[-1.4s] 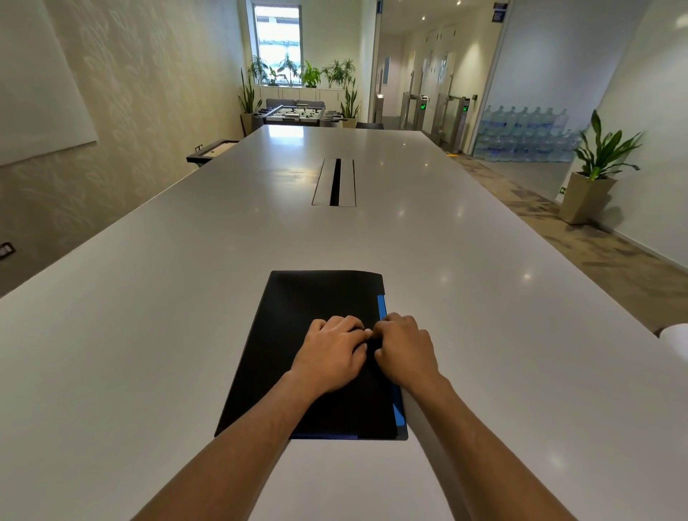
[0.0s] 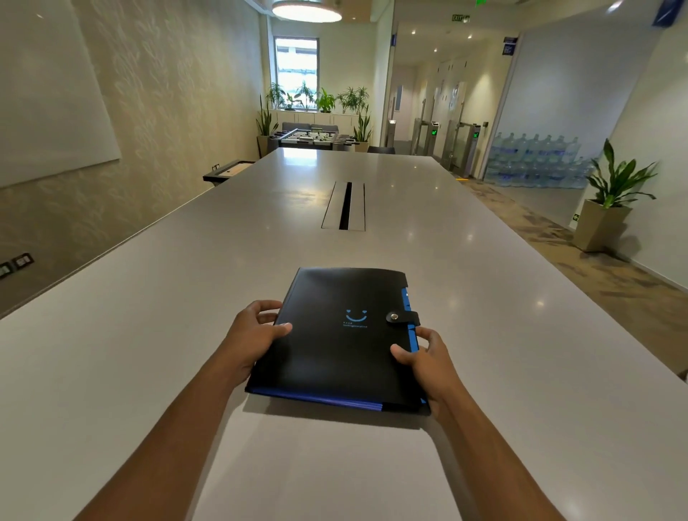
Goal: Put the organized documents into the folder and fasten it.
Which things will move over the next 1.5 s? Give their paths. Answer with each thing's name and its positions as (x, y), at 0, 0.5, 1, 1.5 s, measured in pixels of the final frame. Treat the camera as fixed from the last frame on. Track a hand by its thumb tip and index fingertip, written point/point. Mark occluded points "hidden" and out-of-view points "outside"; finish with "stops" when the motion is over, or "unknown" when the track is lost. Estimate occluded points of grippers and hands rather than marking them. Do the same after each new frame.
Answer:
black folder with blue trim and snap strap: (344, 333) (321, 274) (306, 257) (302, 253)
left hand: (289, 325)/(284, 306) (275, 282)/(274, 269) (265, 262)/(263, 255) (259, 259)/(255, 258)
right hand: (392, 346)/(407, 331) (355, 285)/(370, 275) (332, 263)/(347, 258) (340, 262)/(342, 269)

